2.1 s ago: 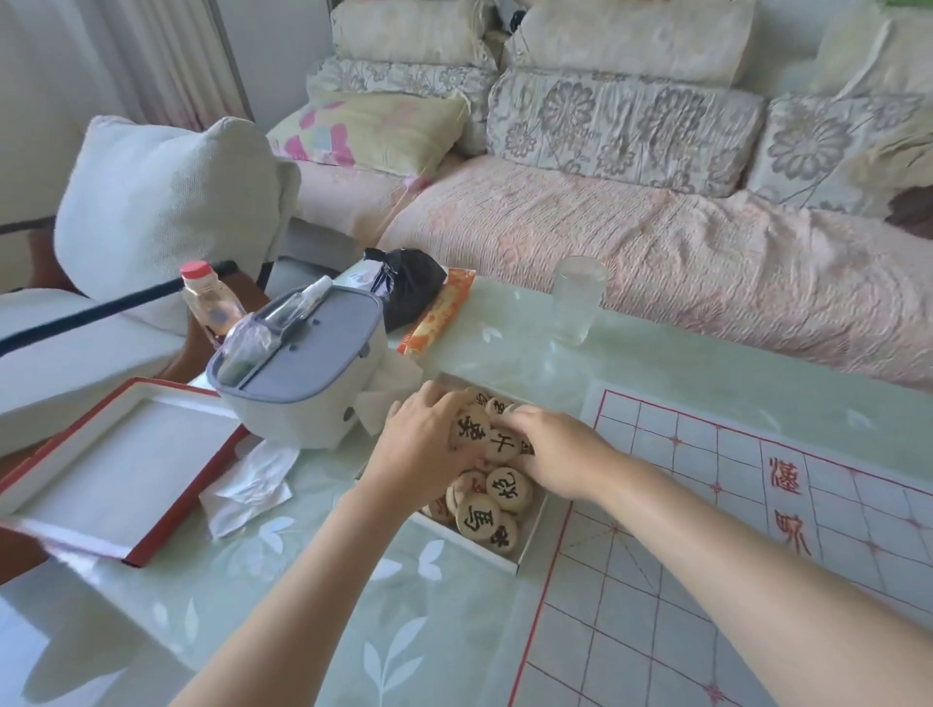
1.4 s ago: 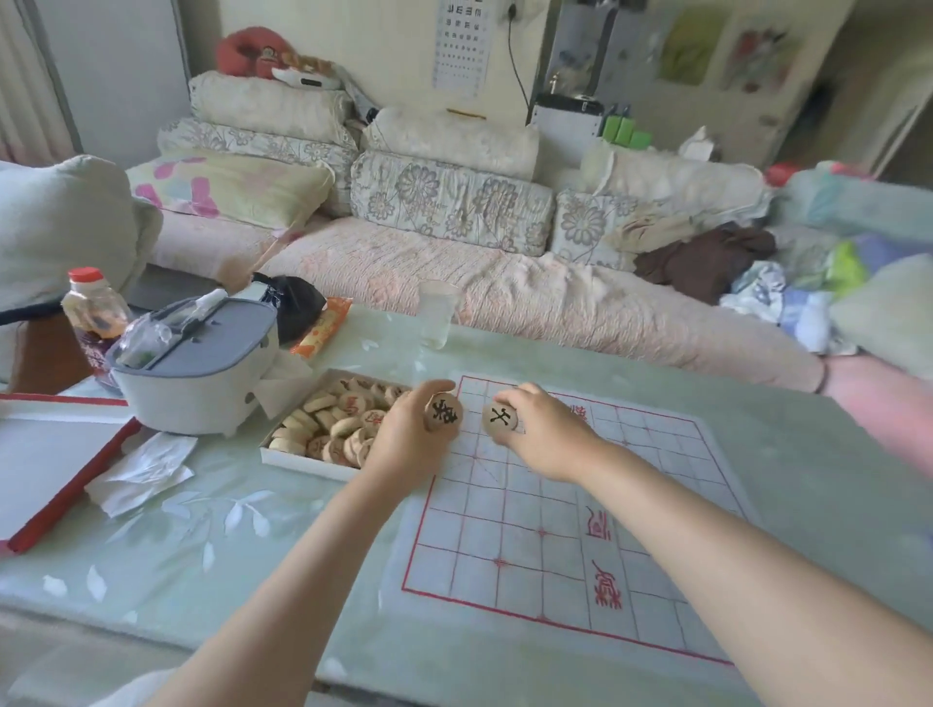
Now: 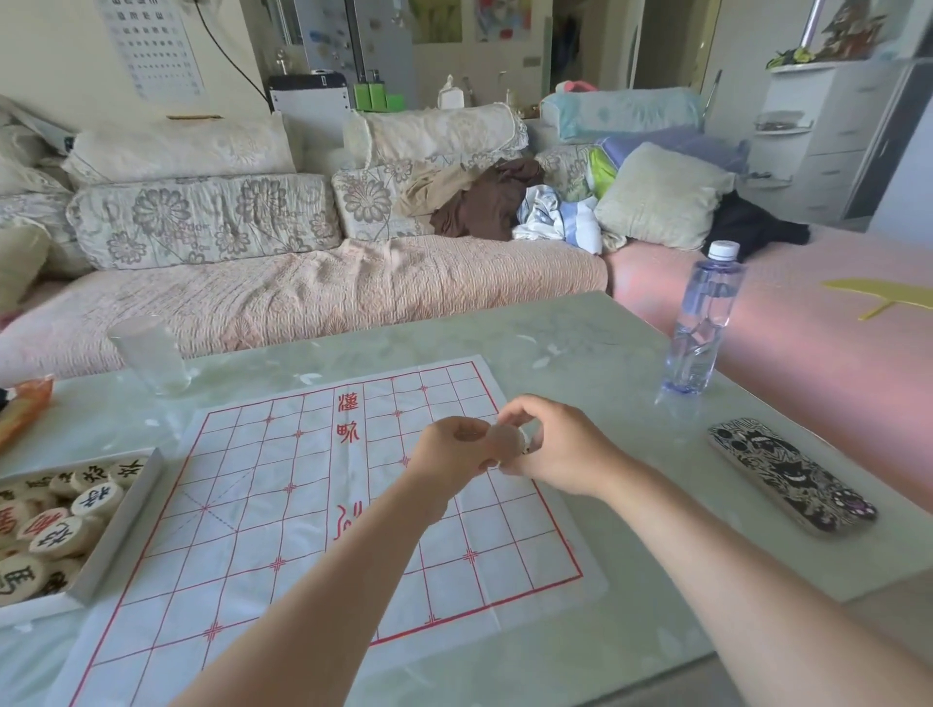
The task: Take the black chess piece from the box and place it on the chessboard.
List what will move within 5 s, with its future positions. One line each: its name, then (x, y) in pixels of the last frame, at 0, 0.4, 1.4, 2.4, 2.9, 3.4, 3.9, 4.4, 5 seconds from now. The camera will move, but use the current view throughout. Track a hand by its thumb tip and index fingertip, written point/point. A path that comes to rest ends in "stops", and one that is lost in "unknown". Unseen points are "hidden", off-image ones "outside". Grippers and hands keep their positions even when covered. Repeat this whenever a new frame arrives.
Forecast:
black elephant chess piece: (503, 442) (552, 469) (544, 488) stops
black advisor chess piece: (526, 436) (525, 457) stops
black cannon chess piece: (70, 535) (70, 535) (70, 535) (70, 514) (272, 503) (436, 435) (419, 380) (417, 385) (415, 390)
black horse chess piece: (14, 579) (14, 579) (14, 579) (132, 557) (195, 545) (314, 508) (359, 433) (328, 399) (449, 368)
left hand: (509, 436)/(499, 440) (524, 455)/(535, 446) (271, 480)/(284, 453) (21, 576)/(34, 544) (200, 528)/(218, 519) (308, 491)/(317, 483) (352, 424)/(352, 418) (327, 393)/(324, 398) (357, 434)/(364, 414)
right hand: (500, 466)/(499, 430) (543, 481)/(564, 464) (302, 474)/(300, 472) (39, 537)/(34, 500) (241, 521)/(258, 505) (422, 447)/(432, 437) (408, 384)/(417, 376) (336, 415)/(341, 396) (440, 368)/(451, 366)

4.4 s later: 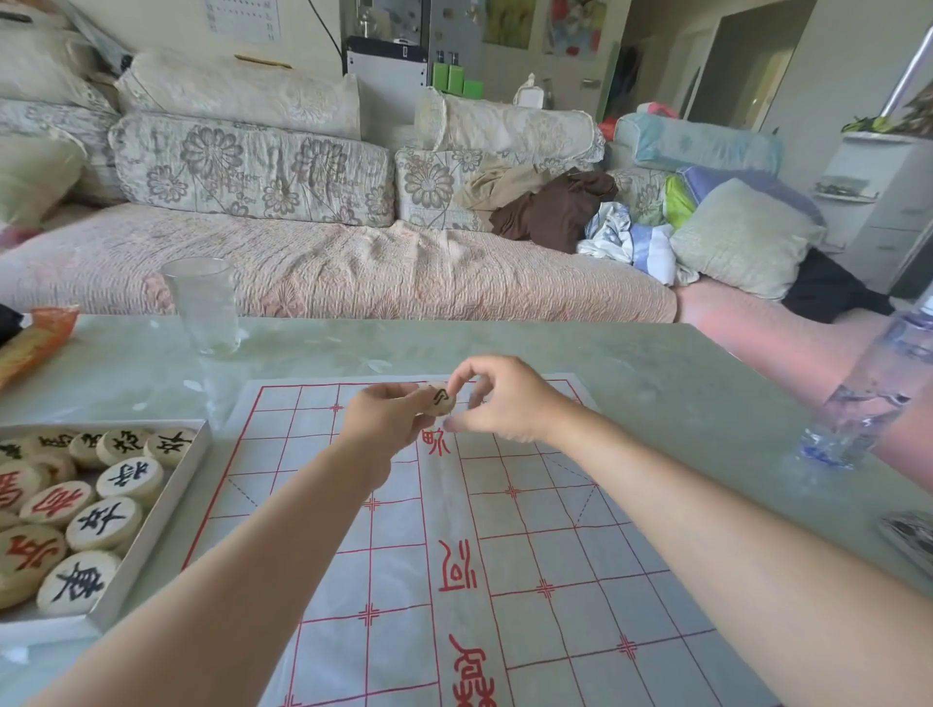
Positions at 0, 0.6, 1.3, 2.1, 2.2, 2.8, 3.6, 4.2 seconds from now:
black horse chess piece: (439, 399) (560, 384) (569, 392) (577, 400) stops
black soldier chess piece: (103, 523) (103, 523) (103, 523) (99, 523) (97, 522) (10, 463) outside (359, 492)
black chariot chess piece: (79, 583) (79, 583) (79, 583) (79, 583) (79, 583) (79, 583) (83, 573) (439, 472)
left hand: (432, 392)/(429, 397) (454, 447)/(459, 422) (429, 427)/(424, 396) (14, 500)/(51, 487) (14, 499)/(42, 484) (36, 467)/(39, 427) outside/(3, 449) (358, 483)/(381, 466)
right hand: (445, 422)/(452, 398) (548, 383)/(559, 383) (504, 374)/(498, 374) (87, 538)/(44, 518) (59, 559)/(45, 512) (4, 511)/(4, 439) (40, 591)/(88, 544) (455, 464)/(445, 458)

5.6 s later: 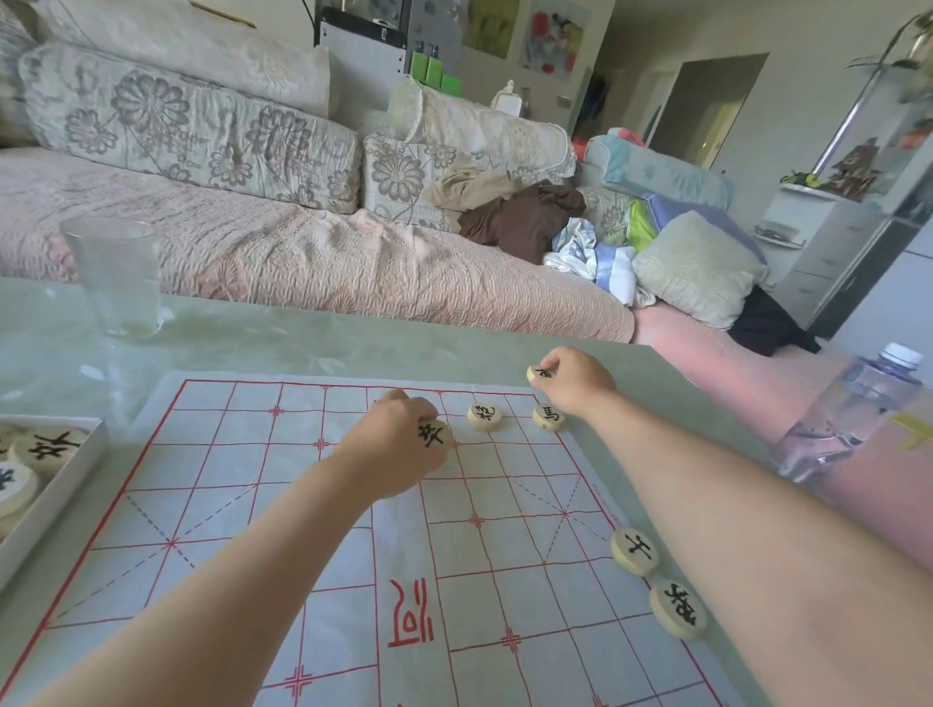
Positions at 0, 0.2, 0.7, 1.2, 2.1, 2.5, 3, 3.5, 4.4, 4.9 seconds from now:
black soldier chess piece: (433, 434) (434, 426) (459, 437) stops
black chariot chess piece: (541, 375) (540, 378) (536, 385) (533, 393) stops
black general chess piece: (9, 485) (9, 485) (9, 485) (9, 485) (2, 452) outside outside (217, 401) (470, 473) (557, 455)
black soldier chess piece: outside outside outside outside outside outside outside (303, 470) (481, 525) (486, 520)
left hand: (438, 431)/(434, 416) (442, 420)/(426, 413) (474, 435)/(460, 415) (226, 400)/(228, 376) outside outside outside (163, 385)/(207, 360) (473, 460)/(466, 451) (531, 464)/(519, 463)
right hand: (532, 377)/(541, 372) (524, 389)/(530, 396) (498, 378)/(487, 379) (295, 366)/(276, 365) outside outside outside (261, 485)/(274, 446) (483, 520)/(493, 497) (548, 489)/(565, 450)

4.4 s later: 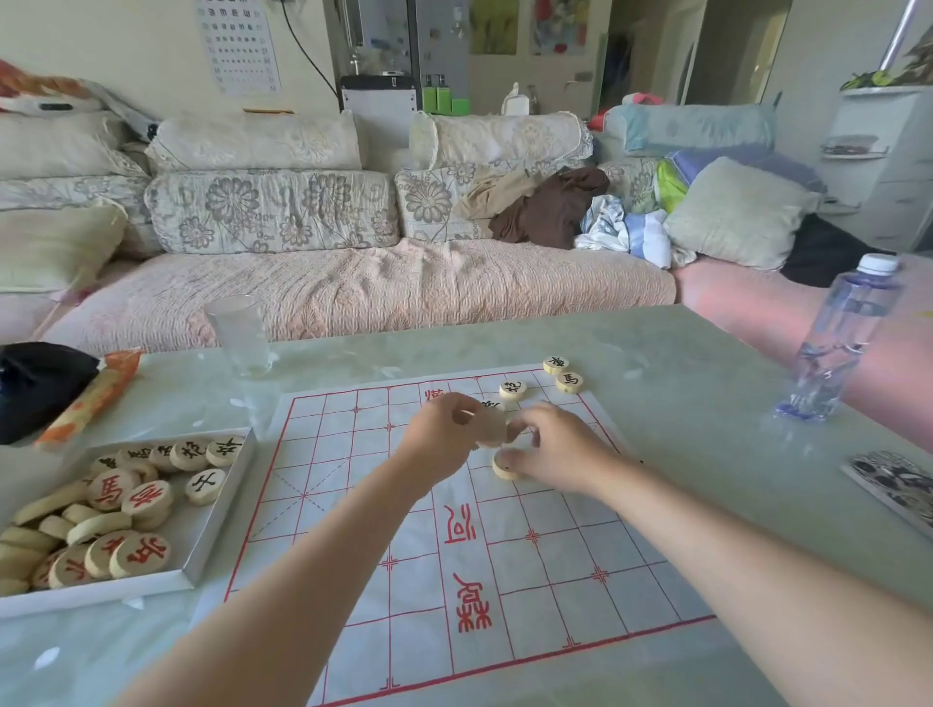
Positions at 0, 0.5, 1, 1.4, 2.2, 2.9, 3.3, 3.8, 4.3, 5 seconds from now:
black general chess piece: (488, 426) (554, 404) (607, 444) stops
black advisor chess piece: (207, 485) (207, 485) (207, 485) (207, 485) (197, 485) (176, 465) (124, 465) (121, 459) (324, 453) (464, 518)
black soldier chess piece: (226, 449) (226, 449) (226, 449) (226, 449) hidden hidden (231, 447) (231, 432) (426, 436) (531, 524)
left hand: (484, 414)/(482, 410) (533, 413)/(527, 415) (526, 455)/(524, 452) (465, 439)/(465, 423) (145, 495)/(154, 473) (163, 461)/(182, 437) (105, 470)/(140, 430) (118, 458)/(151, 434) (317, 443)/(345, 428) (457, 513)/(476, 487)
right hand: (500, 456)/(507, 440) (549, 429)/(558, 399) (603, 441)/(613, 440) (509, 426)/(500, 427) (187, 493)/(202, 469) (142, 482)/(167, 453) (217, 455)/(212, 437) (211, 438)/(226, 449) (412, 446)/(419, 455) (540, 531)/(529, 530)

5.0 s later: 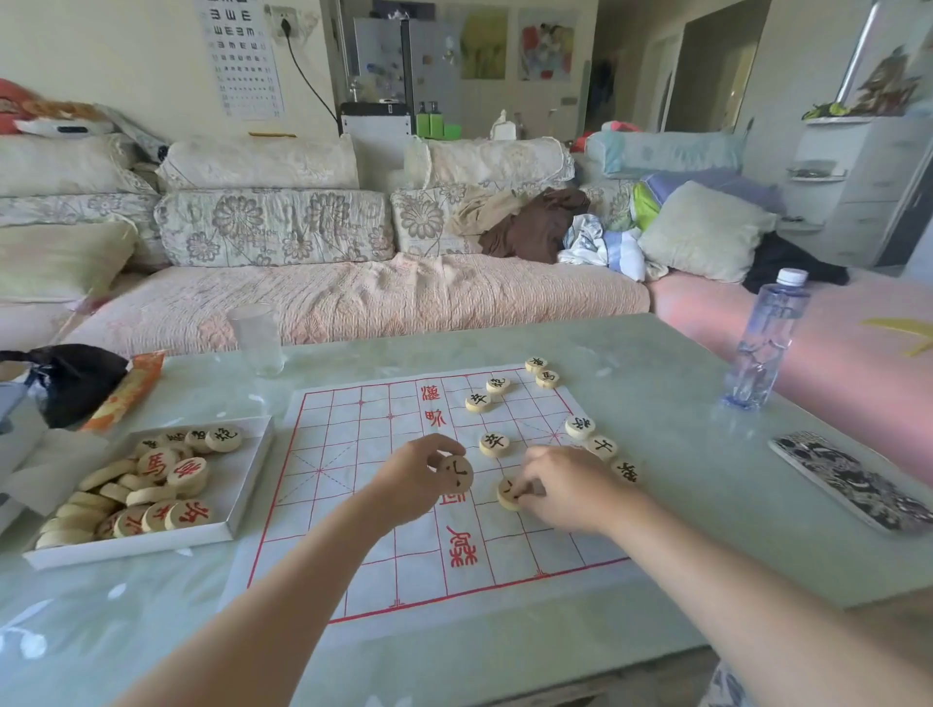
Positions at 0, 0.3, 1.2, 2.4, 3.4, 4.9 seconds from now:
black advisor chess piece: (455, 474) (492, 463) (578, 396) (569, 408) stops
black elephant chess piece: (200, 439) (200, 439) (200, 439) hidden (184, 435) (275, 403)
left hand: (449, 475)/(465, 455) (493, 461)/(487, 446) (507, 429)/(516, 431) (237, 459)/(254, 450) (132, 463)/(138, 422) (210, 422)/(210, 426)
right hand: (516, 489)/(508, 490) (502, 483)/(498, 456) (572, 398)/(577, 393) (285, 446)/(274, 447) (193, 429)/(196, 427) (284, 405)/(271, 402)

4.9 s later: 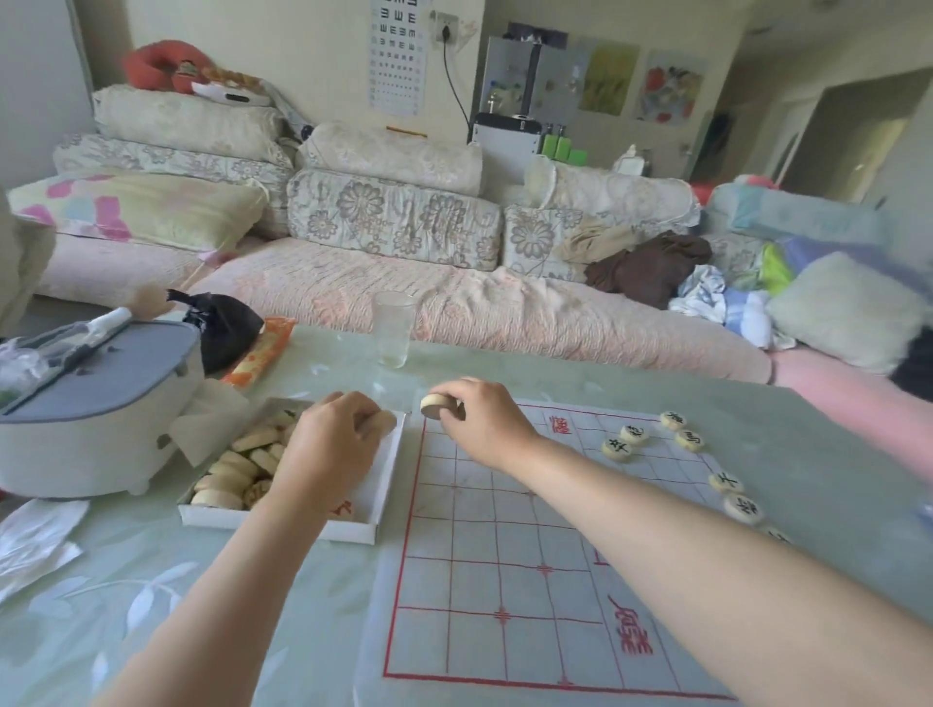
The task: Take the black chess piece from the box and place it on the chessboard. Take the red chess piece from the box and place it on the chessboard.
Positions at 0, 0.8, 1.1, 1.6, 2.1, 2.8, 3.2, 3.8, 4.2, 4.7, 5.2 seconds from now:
black elephant chess piece: (439, 405) (738, 459) (731, 451) (716, 452) (712, 460) stops
black cannon chess piece: (378, 424) (610, 476) (611, 476) (616, 490) (611, 487) (616, 470) (694, 514) (774, 636) hidden hidden hidden
left hand: (384, 412)/(380, 416) (608, 468)/(607, 480) (609, 465)/(611, 473) (628, 485)/(622, 480) (626, 489)/(604, 456) (631, 489)/(614, 460) (676, 500)/(675, 509) (702, 603)/(709, 575) (670, 571)/(676, 549) (403, 461)/(413, 445) (274, 443)/(278, 415)
right hand: (448, 410)/(433, 403) (749, 476)/(745, 475) (745, 460)/(729, 456) (724, 461)/(718, 463) (725, 457)/(738, 474) (622, 473)/(613, 455) (695, 525)/(677, 506) (780, 638)/(759, 625) (749, 583)/(715, 577) (467, 461)/(446, 449) (345, 413)/(311, 387)

